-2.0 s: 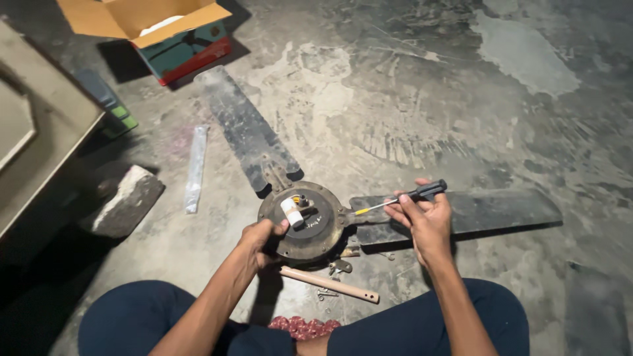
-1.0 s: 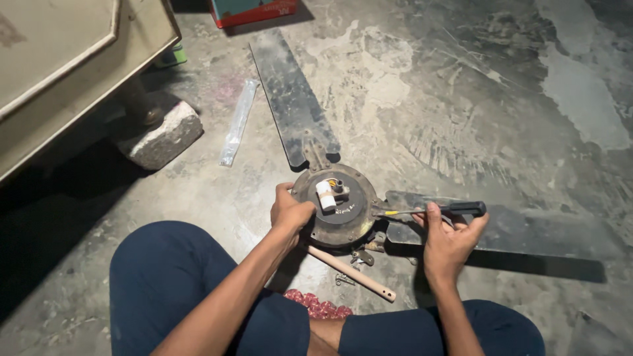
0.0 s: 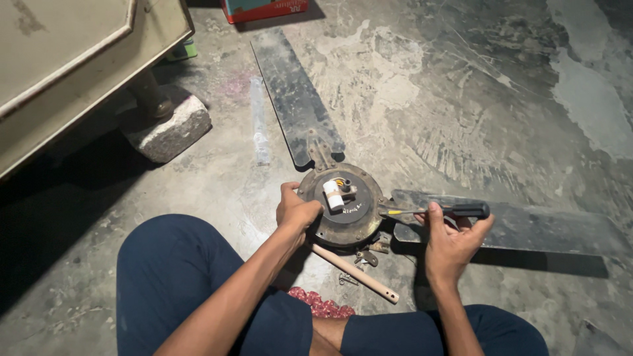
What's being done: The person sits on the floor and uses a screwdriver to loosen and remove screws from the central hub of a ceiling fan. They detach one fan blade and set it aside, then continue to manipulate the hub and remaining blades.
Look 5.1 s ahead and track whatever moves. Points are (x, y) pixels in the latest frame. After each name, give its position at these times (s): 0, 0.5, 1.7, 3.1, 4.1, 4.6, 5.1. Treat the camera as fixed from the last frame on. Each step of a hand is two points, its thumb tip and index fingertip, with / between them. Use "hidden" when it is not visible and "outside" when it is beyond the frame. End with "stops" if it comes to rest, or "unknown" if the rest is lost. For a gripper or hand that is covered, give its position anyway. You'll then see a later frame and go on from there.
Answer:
black-handled screwdriver: (439, 211) (424, 198) (433, 198) (433, 197) (424, 196) stops
right hand: (435, 205)/(466, 203) (410, 192)/(435, 193) (429, 197)/(443, 181) (424, 194)/(460, 173) (420, 191)/(443, 170) (422, 191)/(439, 170) (428, 190)/(443, 167)

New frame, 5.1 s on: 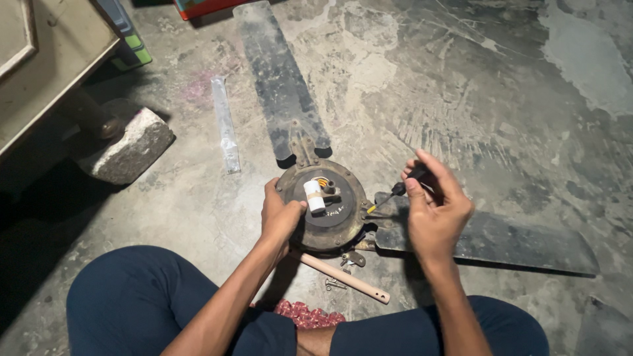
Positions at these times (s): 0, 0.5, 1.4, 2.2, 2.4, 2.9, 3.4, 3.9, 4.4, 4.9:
right hand: (407, 178)/(420, 151) (415, 175)/(431, 155) (396, 181)/(418, 153) (411, 181)/(428, 157) (404, 181)/(428, 160) (405, 178)/(427, 159) (405, 178)/(437, 171) (402, 179)/(423, 154) (392, 179)/(429, 162) (408, 177)/(443, 161)

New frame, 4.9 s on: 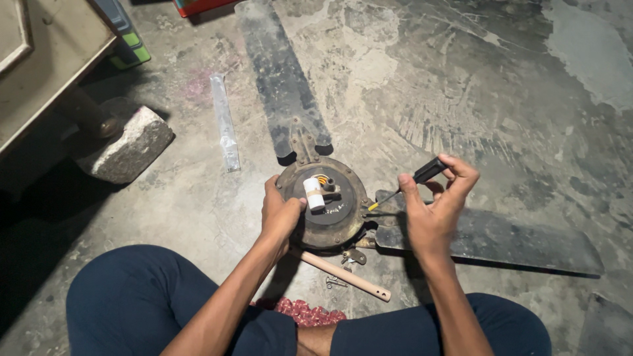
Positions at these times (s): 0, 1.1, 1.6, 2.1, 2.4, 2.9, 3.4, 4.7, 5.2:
black-handled screwdriver: (408, 183) (404, 186) (404, 186) (405, 184) (398, 184) (403, 187) (403, 185) (412, 185) (419, 217)
right hand: (409, 175)/(445, 159) (401, 178)/(437, 165) (407, 176)/(438, 161) (415, 176)/(438, 156) (402, 177)/(426, 160) (404, 178)/(428, 159) (402, 178)/(429, 156) (430, 178)/(447, 149) (379, 202)/(384, 196)

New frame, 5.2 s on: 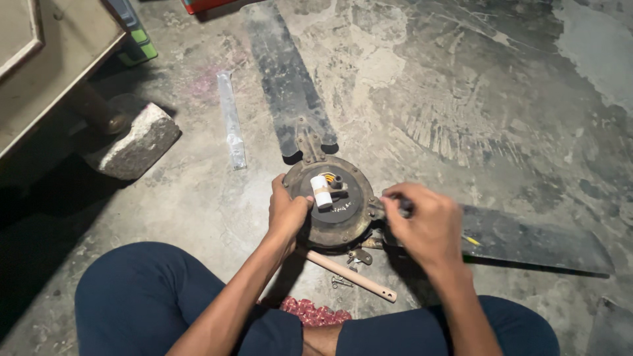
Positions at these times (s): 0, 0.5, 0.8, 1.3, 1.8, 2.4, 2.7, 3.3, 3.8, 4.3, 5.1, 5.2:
black-handled screwdriver: (427, 218) (420, 230) (425, 230) (421, 228) (422, 224) (420, 213) (433, 185) (423, 188) (421, 189) (420, 189) (410, 172) (411, 167)
small dark screw: hidden (374, 210) (374, 210) (372, 211) (375, 206) (353, 299) stops
right hand: (387, 201)/(391, 195) (372, 212)/(378, 206) (375, 216)/(383, 209) (369, 217)/(373, 210) (385, 211)/(377, 205) (423, 187)/(413, 178) (463, 168)/(467, 167) (430, 172)/(444, 170) (427, 171)/(444, 170) (426, 172)/(443, 169) (414, 159)/(441, 143) (415, 149)/(436, 144)

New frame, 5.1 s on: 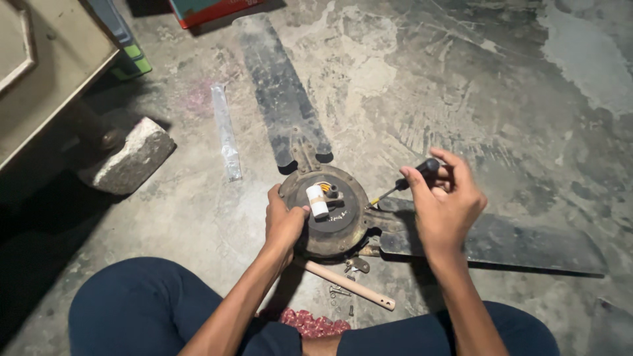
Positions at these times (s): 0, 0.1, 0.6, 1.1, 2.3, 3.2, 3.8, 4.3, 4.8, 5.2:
black-handled screwdriver: (405, 182) (405, 177) (402, 181) (399, 180) (401, 175) (395, 174) (397, 173) (394, 173) (359, 145) (359, 145)
right hand: (408, 169)/(434, 154) (409, 160)/(428, 155) (409, 165)/(422, 156) (405, 168)/(416, 150) (403, 165)/(422, 141) (401, 166)/(410, 138) (395, 167)/(410, 142) (399, 168)/(416, 152) (377, 182)/(378, 178) (359, 201)/(370, 203)

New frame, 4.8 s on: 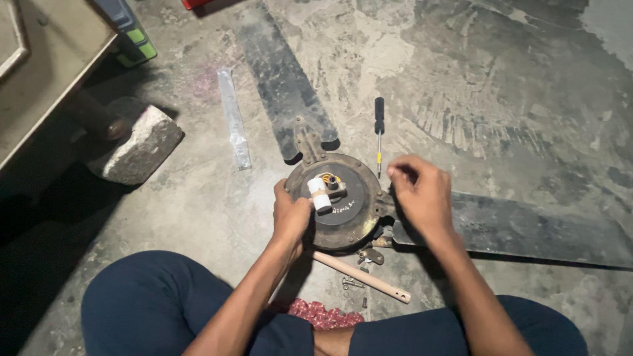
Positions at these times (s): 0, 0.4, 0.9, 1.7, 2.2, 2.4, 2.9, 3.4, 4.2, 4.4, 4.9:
left hand: (309, 202)/(287, 178) (309, 202)/(287, 178) (308, 201)/(286, 177) (309, 202)/(287, 178) (309, 203)/(286, 179) (310, 202)/(286, 179) (309, 201)/(287, 179) (311, 203)/(286, 178) (318, 197)/(294, 168) stops
right hand: (391, 168)/(393, 164) (372, 189)/(384, 190) (381, 188)/(385, 183) (378, 191)/(386, 187) (384, 191)/(380, 182) (377, 192)/(388, 189) (378, 194)/(387, 190) (380, 193)/(386, 188) (382, 204)/(384, 200) (386, 207)/(383, 199) (377, 200)/(385, 197)

